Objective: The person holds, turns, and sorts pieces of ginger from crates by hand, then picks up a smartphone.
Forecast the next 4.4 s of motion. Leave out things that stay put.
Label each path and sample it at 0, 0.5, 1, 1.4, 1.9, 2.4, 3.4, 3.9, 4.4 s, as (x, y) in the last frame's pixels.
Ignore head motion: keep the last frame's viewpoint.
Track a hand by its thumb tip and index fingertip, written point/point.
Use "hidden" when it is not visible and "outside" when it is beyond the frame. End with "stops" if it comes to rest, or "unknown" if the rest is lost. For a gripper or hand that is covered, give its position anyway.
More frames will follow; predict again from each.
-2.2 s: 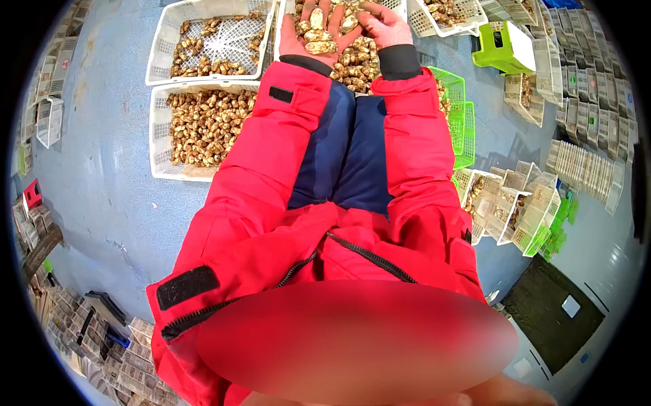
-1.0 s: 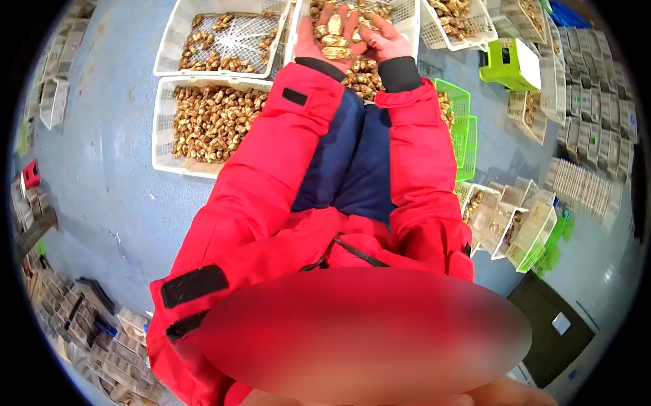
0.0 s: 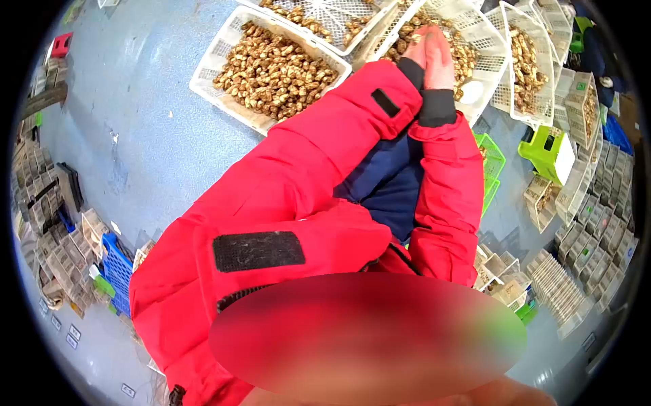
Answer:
handful of ginger pieces: (420, 41) (428, 61) (434, 42) (485, 96) (481, 93) (480, 91) (461, 59) (465, 78) (452, 74)
left hand: (429, 35)/(433, 30) (419, 31)/(415, 23) (323, 5)/outside (246, 30)/(245, 33) (252, 17)/(256, 20) (249, 41)/(239, 37) (451, 25)/(464, 32) (456, 46)/(481, 56) (444, 44)/(468, 52)
right hand: (425, 36)/(423, 26) (410, 49)/(417, 31) (438, 31)/(430, 20) (497, 85)/(486, 78) (496, 83)/(482, 77) (494, 82)/(481, 74) (483, 52)/(476, 42) (497, 92)/(503, 82) (509, 89)/(510, 72)

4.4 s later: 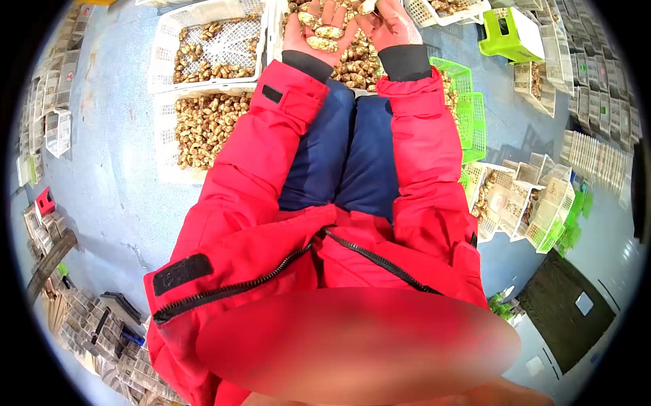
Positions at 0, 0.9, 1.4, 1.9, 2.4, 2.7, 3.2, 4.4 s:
pale ginger piece: (367, 7) (369, 5) (372, 11) (355, 11) (356, 10) (356, 9) (361, 7) (367, 5)
left hand: (294, 15)/(317, 3) (299, 16)/(322, 5) (304, 15)/(328, 8) (306, 12)/(332, 4) (301, 14)/(324, 9) (308, 11)/(328, 7) (303, 12)/(329, 7) (297, 15)/(321, 4)
right hand: (378, 2)/outside (386, 2)/outside (387, 7)/outside (352, 19)/outside (344, 19)/outside (361, 8)/outside (360, 11)/outside (377, 11)/outside

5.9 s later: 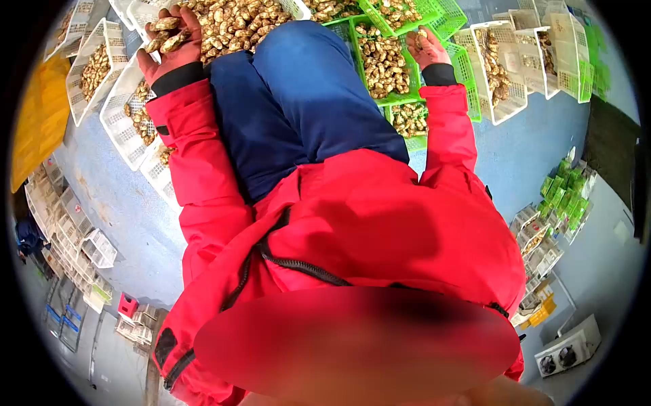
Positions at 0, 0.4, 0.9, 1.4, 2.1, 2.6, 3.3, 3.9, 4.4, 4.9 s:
handful of ginger pieces: (167, 35) (178, 25) (173, 35) (165, 45) (166, 41) (168, 39) (170, 37) (170, 38) (192, 17) (171, 44)
pale ginger piece: (421, 35) outside outside (417, 23) (434, 34) (446, 42) (426, 35) (423, 37) outside (141, 44)
left hand: (138, 52)/(147, 26) (149, 41)/(154, 21) (153, 47)/(160, 28) (141, 59)/(151, 33) (141, 55)/(157, 27) (142, 55)/(154, 31) (143, 55)/(153, 28) (143, 53)/(156, 24) (162, 41)/(178, 12) (146, 59)/(153, 32)
right hand: (420, 37)/(418, 27) outside outside (415, 29)/(412, 13) (451, 52)/(451, 38) (457, 40)/(452, 40) (428, 37)/(423, 25) (424, 39)/(421, 26) outside (150, 57)/(137, 44)

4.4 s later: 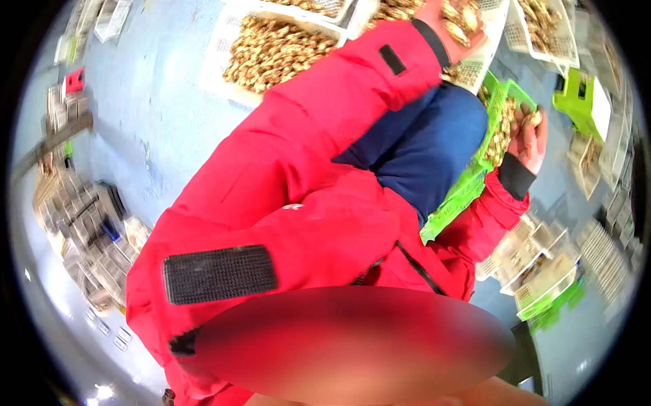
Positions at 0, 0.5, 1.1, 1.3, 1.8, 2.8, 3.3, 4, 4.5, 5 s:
handful of ginger pieces: (461, 20) (445, 17) (449, 10) (449, 10) (448, 15) hidden hidden hidden hidden hidden
pale ginger piece: (534, 119) (464, 2) (493, 8) (501, 16) hidden hidden hidden hidden hidden hidden
left hand: outside/(461, 3) outside outside outside outside outside outside/(390, 4) (405, 10)/(392, 7) (407, 11)/(395, 7) (408, 15)/(397, 9)
right hand: (526, 128)/(533, 111) (453, 15)/outside (510, 24)/outside (523, 21)/(520, 3) (461, 4)/outside (473, 28)/(485, 13) (497, 135)/(502, 130) (420, 17)/(429, 8) (419, 11)/(421, 5) (416, 4)/(417, 4)

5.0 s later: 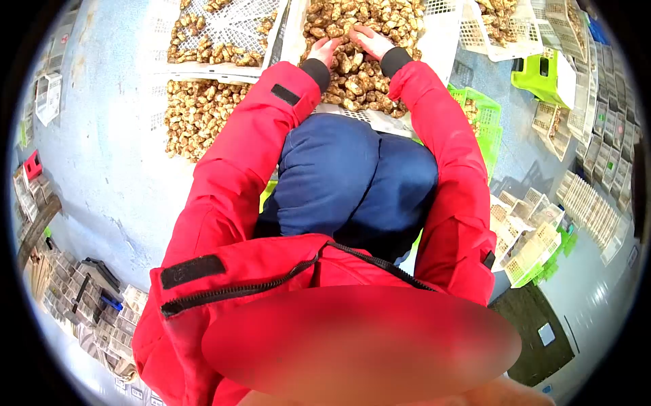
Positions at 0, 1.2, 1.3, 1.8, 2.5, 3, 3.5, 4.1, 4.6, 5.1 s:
handful of knobbly ginger pieces: (344, 43) (400, 46) (398, 53) (391, 53) (395, 63) (373, 62) (384, 50) (385, 57) (398, 66) (386, 56)
stubby ginger piece: hidden (477, 48) (482, 47) (489, 56) (490, 145) (486, 177) (475, 97) hidden hidden hidden
brown ginger piece: hidden hidden hidden hidden hidden hidden hidden hidden (407, 20) (476, 54)
left hand: (343, 49)/(330, 39) (362, 18)/(397, 13) (362, 20)/(399, 13) (352, 20)/(386, 17) (372, 24)/(409, 22) (347, 26)/(398, 23) (351, 21)/(379, 20) (350, 25)/(378, 13) (370, 30)/(396, 24) (330, 27)/(380, 23)
right hand: (351, 34)/(352, 30) (499, 68)/(469, 34) (499, 65)/(471, 39) (492, 79)/(488, 50) (501, 224)/(499, 214) (490, 187)/(486, 172) (489, 106)/(476, 88) (477, 78)/(466, 19) (419, 29)/(413, 10) (497, 65)/(483, 28)

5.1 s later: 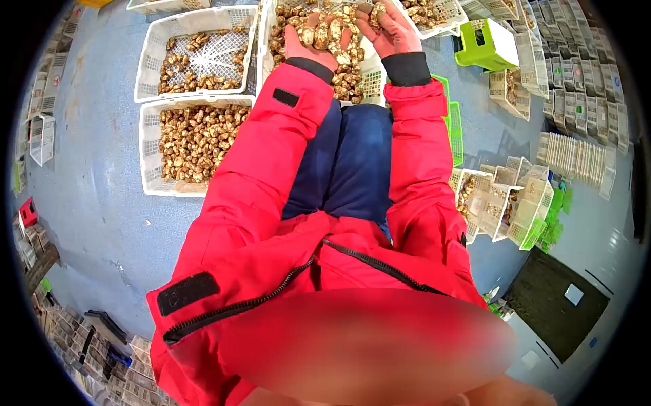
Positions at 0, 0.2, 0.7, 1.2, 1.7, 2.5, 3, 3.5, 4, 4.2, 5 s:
left hand: (287, 26)/(315, 16) (286, 26)/(314, 16) (282, 27)/(309, 14) (282, 30)/(305, 17) (293, 24)/(319, 15) (304, 20)/(336, 15) (299, 20)/(326, 14) (302, 18)/(326, 11) (304, 17)/(331, 11) (303, 18)/(330, 11) (295, 23)/(316, 14)
right hand: (391, 15)/outside (386, 17)/(378, 2) (338, 52)/(343, 25) (379, 42)/(368, 21) (355, 31)/(364, 12) (339, 25)/(336, 20) (389, 18)/(379, 11) (387, 21)/(385, 10) (372, 34)/(364, 26) (371, 35)/(364, 26) (361, 27)/(364, 13)

